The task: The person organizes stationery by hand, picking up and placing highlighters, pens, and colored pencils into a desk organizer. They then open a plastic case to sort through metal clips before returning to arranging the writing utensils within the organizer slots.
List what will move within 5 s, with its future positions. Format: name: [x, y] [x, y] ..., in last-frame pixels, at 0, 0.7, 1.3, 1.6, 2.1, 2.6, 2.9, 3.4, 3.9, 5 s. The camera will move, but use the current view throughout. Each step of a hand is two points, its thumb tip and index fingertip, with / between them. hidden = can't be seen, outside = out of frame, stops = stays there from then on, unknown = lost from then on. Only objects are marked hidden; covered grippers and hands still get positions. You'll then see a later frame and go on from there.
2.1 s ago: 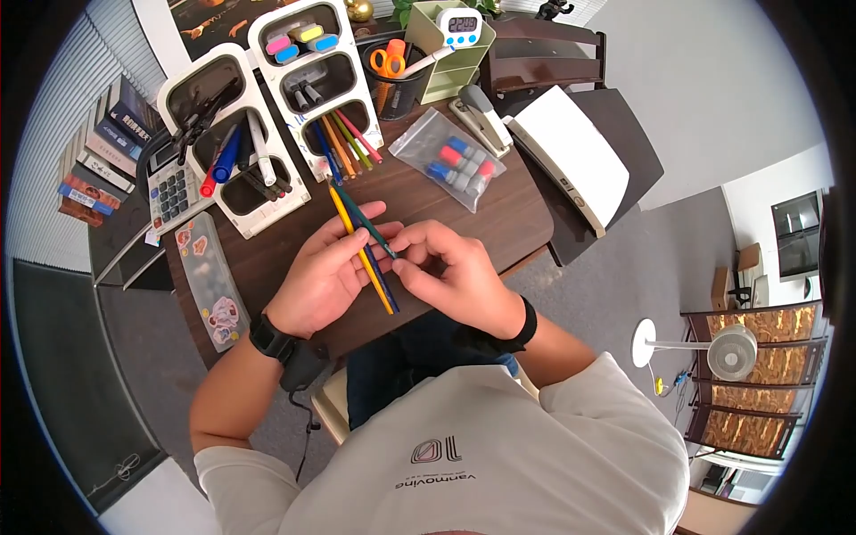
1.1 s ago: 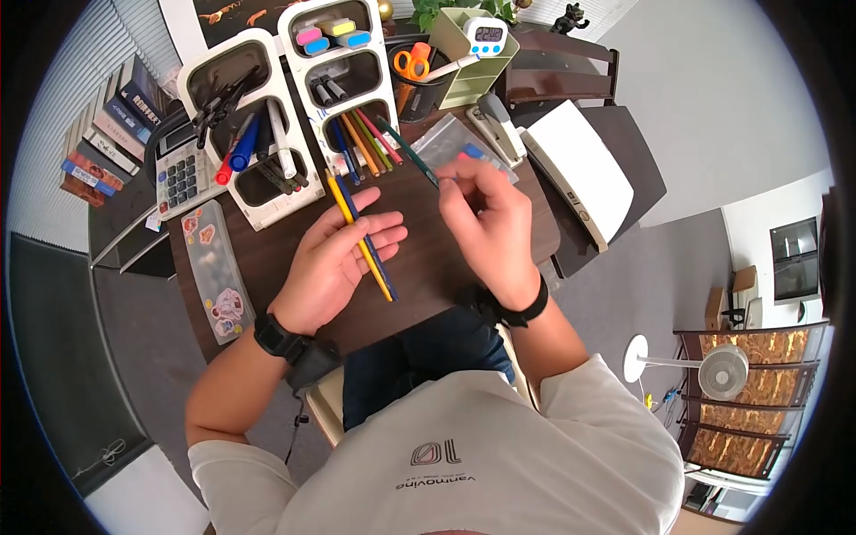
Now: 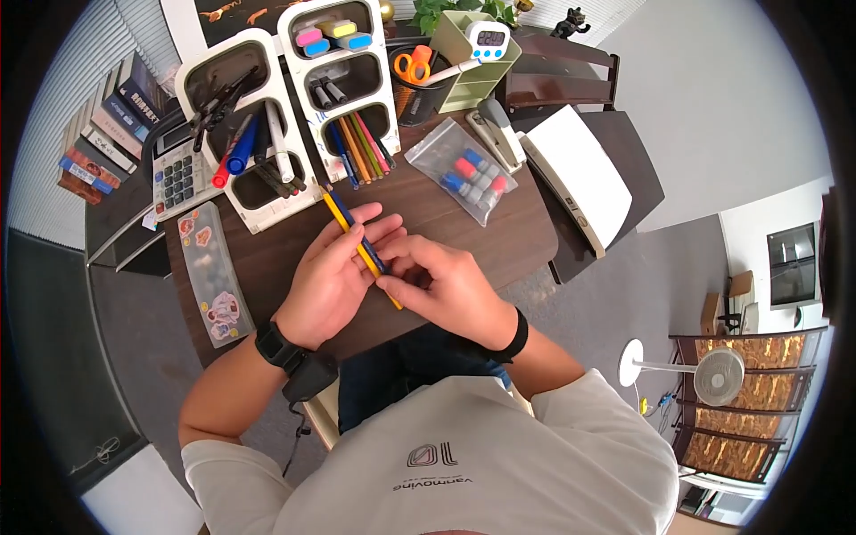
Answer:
yellow pencil: [360, 249] [358, 243] [362, 247] [356, 244] [405, 162] [376, 130] [371, 133] [371, 140] hidden [373, 142]
navy blue pencil: [364, 241] [383, 138] [370, 134] [380, 143] [380, 143] hidden hidden hidden hidden hidden
white marker with black cap: [333, 90] [333, 90] [333, 90] [333, 90] [333, 90] [333, 90] [333, 90] [333, 90] hidden [394, 249]
white marker with black cap: [321, 95] [321, 95] [321, 95] [321, 95] [321, 95] [321, 95] [321, 95] [321, 95] hidden [348, 232]
left hand: [352, 224]/[377, 206] [349, 215]/[376, 197] [353, 217]/[385, 202] [337, 213]/[371, 196] [322, 205]/[351, 184] unknown
right hand: [387, 280]/[392, 258] [404, 164]/[399, 147] [386, 155]/[390, 129] [386, 276]/[382, 240] [442, 201]/[431, 180] [381, 151]/[387, 137] [373, 158]/[377, 139] [381, 173]/[383, 144] [333, 123]/[329, 103] [417, 262]/[410, 243]

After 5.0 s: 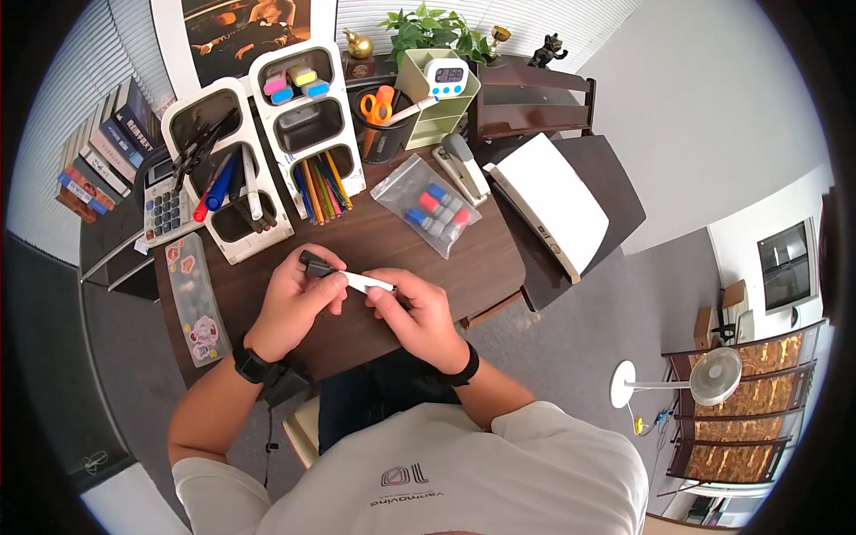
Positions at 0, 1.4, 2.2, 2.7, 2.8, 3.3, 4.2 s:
white marker with black cap: [358, 281] [308, 130] stops
white marker with black cap: [317, 265] [286, 172] [293, 136] stops
yellow highlighter: [302, 76] [302, 76] hidden hidden hidden [311, 253] [381, 248]
pink highlighter: [274, 86] [274, 86] [274, 86] [274, 78] [273, 74] [306, 276] [328, 297]
blue highlighter: [316, 88] [316, 88] hidden hidden hidden hidden [348, 282]
blue highlighter: [281, 96] [281, 96] [281, 96] [282, 92] [279, 91] [296, 284] [314, 288]
left hand: [338, 273]/[338, 266] [292, 244]/[328, 237] [301, 249]/[333, 242] [298, 247]/[333, 243] [299, 248]/[335, 243] [318, 260]/[330, 247] [353, 301]/[357, 268]
right hand: [376, 293]/[370, 275] [313, 178]/[316, 160] [296, 105]/[261, 65] [301, 102]/[268, 87] [317, 104]/[281, 77] [355, 326]/[341, 309] [392, 289]/[410, 261]

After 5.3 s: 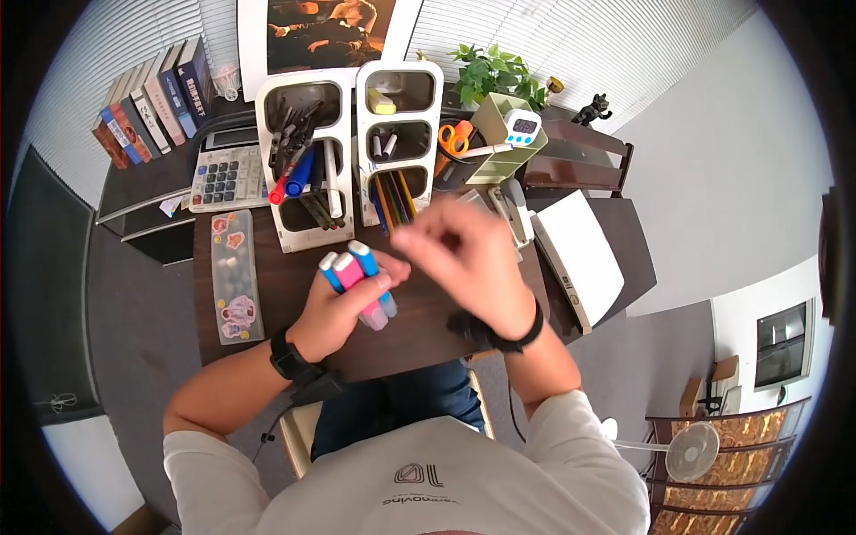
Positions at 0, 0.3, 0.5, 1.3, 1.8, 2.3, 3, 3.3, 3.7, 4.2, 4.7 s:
pink highlighter: [358, 289] [365, 293] [367, 288] [378, 286] [379, 287] [374, 273] [399, 91] [379, 92] stops
blue highlighter: [373, 277] [385, 277] [420, 256] [398, 101] [396, 101] [404, 104] stops
blue highlighter: [338, 282] [345, 290] [342, 281] [363, 283] [365, 286] [355, 287] [365, 293] [365, 292] [361, 281] [456, 154] [408, 95]
left hand: [387, 280]/[398, 273] [375, 268]/[396, 247] [377, 266]/[393, 258] [394, 277]/[397, 275] [395, 276]/[398, 277] [353, 255]/[386, 249] [387, 269]/[391, 287] [382, 266]/[391, 285] [335, 248]/[373, 275] [365, 263]/[400, 277] [376, 268]/[404, 277]
right hand: [397, 246]/[414, 229] [409, 317]/[413, 298] [453, 284]/[463, 247] [418, 121]/[408, 96] [422, 116]/[410, 98] [400, 320]/[404, 290] [436, 114]/[425, 83] [399, 108]/[383, 84] [393, 312]/[397, 279] [482, 196]/[500, 158] [427, 113]/[412, 72]

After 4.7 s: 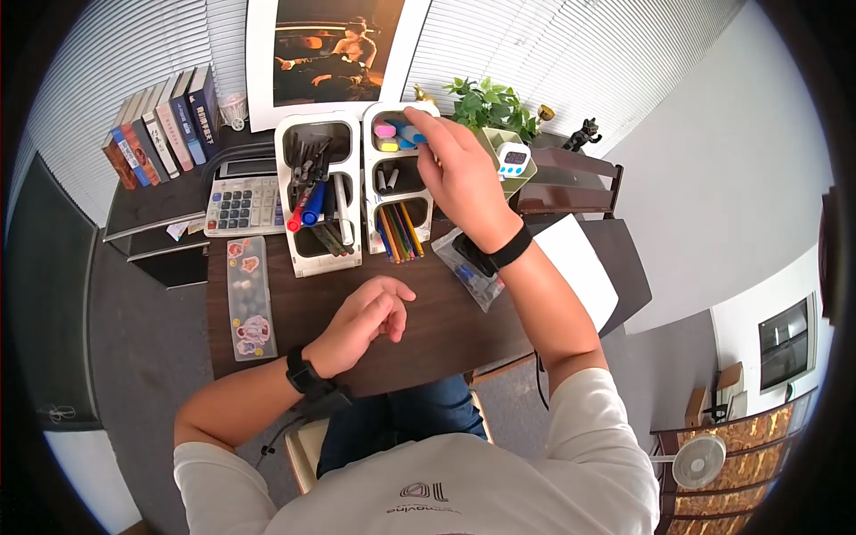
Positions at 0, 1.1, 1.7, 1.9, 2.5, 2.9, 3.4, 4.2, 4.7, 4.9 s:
yellow pencil: [412, 230] [416, 220] [410, 298] [396, 283] [389, 299] [382, 311] [386, 283] [397, 308] [431, 265] [413, 237]
dark green pencil: hidden hidden hidden hidden hidden hidden hidden [381, 301] [392, 327] [393, 326]
pink pencil: hidden hidden [406, 301] [398, 291] hidden hidden hidden [391, 303] [397, 316] [399, 318]
bunch of blue, orange and tan pencils: [389, 234] [398, 237] [388, 314] [380, 302] [378, 302] [374, 309] [382, 287] [377, 320] stops
left hand: [385, 289]/[409, 298] [361, 264]/[379, 278] [415, 307]/[424, 297] [410, 290]/[411, 293] [420, 309]/[411, 311] [415, 305]/[404, 327] [423, 299]/[414, 320] [398, 313]/[411, 305] [401, 317]/[407, 300] [392, 307]/[407, 301]
right hand: [428, 151]/[415, 115] [409, 226]/[388, 235] [402, 363]/[392, 360] [408, 358]/[398, 352] [464, 333]/[461, 327] [467, 335]/[464, 330] [468, 333]/[465, 328] [410, 366]/[414, 340] [459, 314]/[459, 296] [435, 270]/[436, 258]

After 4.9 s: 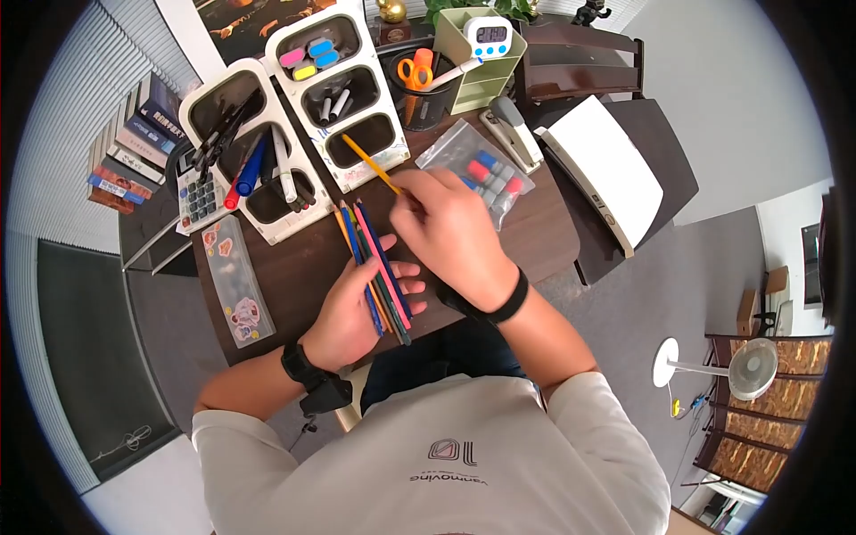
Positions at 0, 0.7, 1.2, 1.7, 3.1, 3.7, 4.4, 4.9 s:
yellow pencil: [374, 166] [351, 168] stops
dark green pencil: [380, 276] [373, 277] [376, 277] [383, 271] [431, 190] [364, 171] [362, 167] [360, 164]
navy blue pencil: [384, 258] [376, 262] [387, 252] [381, 158] [356, 164] stops
pink pencil: [383, 266] [372, 261] [374, 260] [376, 267] [376, 262] [374, 266] [375, 265] [369, 255]
right hand: [407, 201]/[405, 186] [398, 252]/[412, 246] [450, 273]/[451, 260] [407, 195]/[400, 170] [484, 222]/[484, 198] [386, 200]/[373, 167] [370, 206]/[358, 170] [409, 304]/[420, 292]

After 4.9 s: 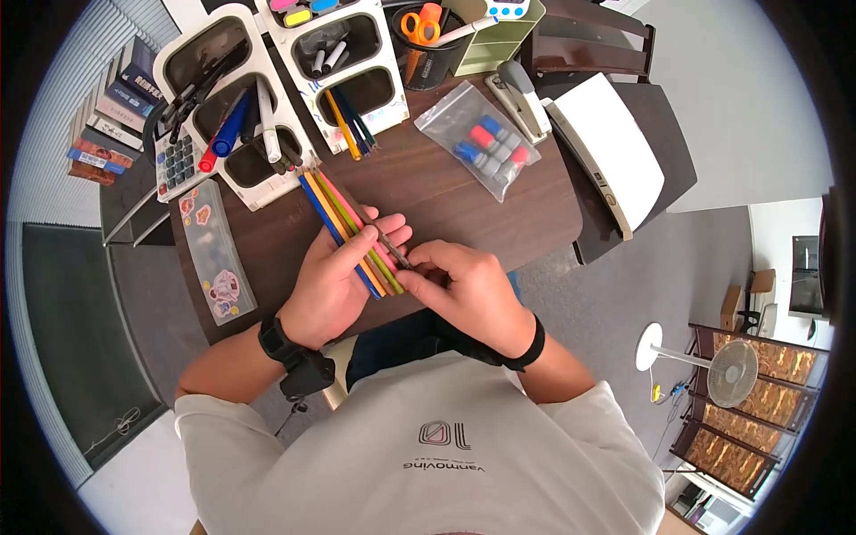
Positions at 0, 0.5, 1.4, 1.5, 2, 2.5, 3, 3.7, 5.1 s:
pink pencil: [360, 223] [369, 229] [365, 225] [365, 221] [369, 220] [451, 169] [367, 114] stops
olive green pencil: [356, 231] [360, 231] [354, 228] [354, 224] [361, 224] [368, 224] [372, 222] [357, 210] [369, 112]
dark brown pencil: [380, 234] [470, 156] [363, 123] stops
bunch of blue, orange and tan pencils: [342, 235] [346, 234] [340, 231] [342, 229] [350, 232] [357, 230] [354, 227] [350, 222] [359, 227]
right hand: [404, 279]/[415, 266] [517, 190]/[525, 169] [404, 190]/[404, 170] [404, 240]/[411, 231] [415, 276]/[420, 262] [529, 195]/[533, 176] [390, 155]/[378, 126] [403, 264]/[414, 250] [398, 149]/[387, 121]

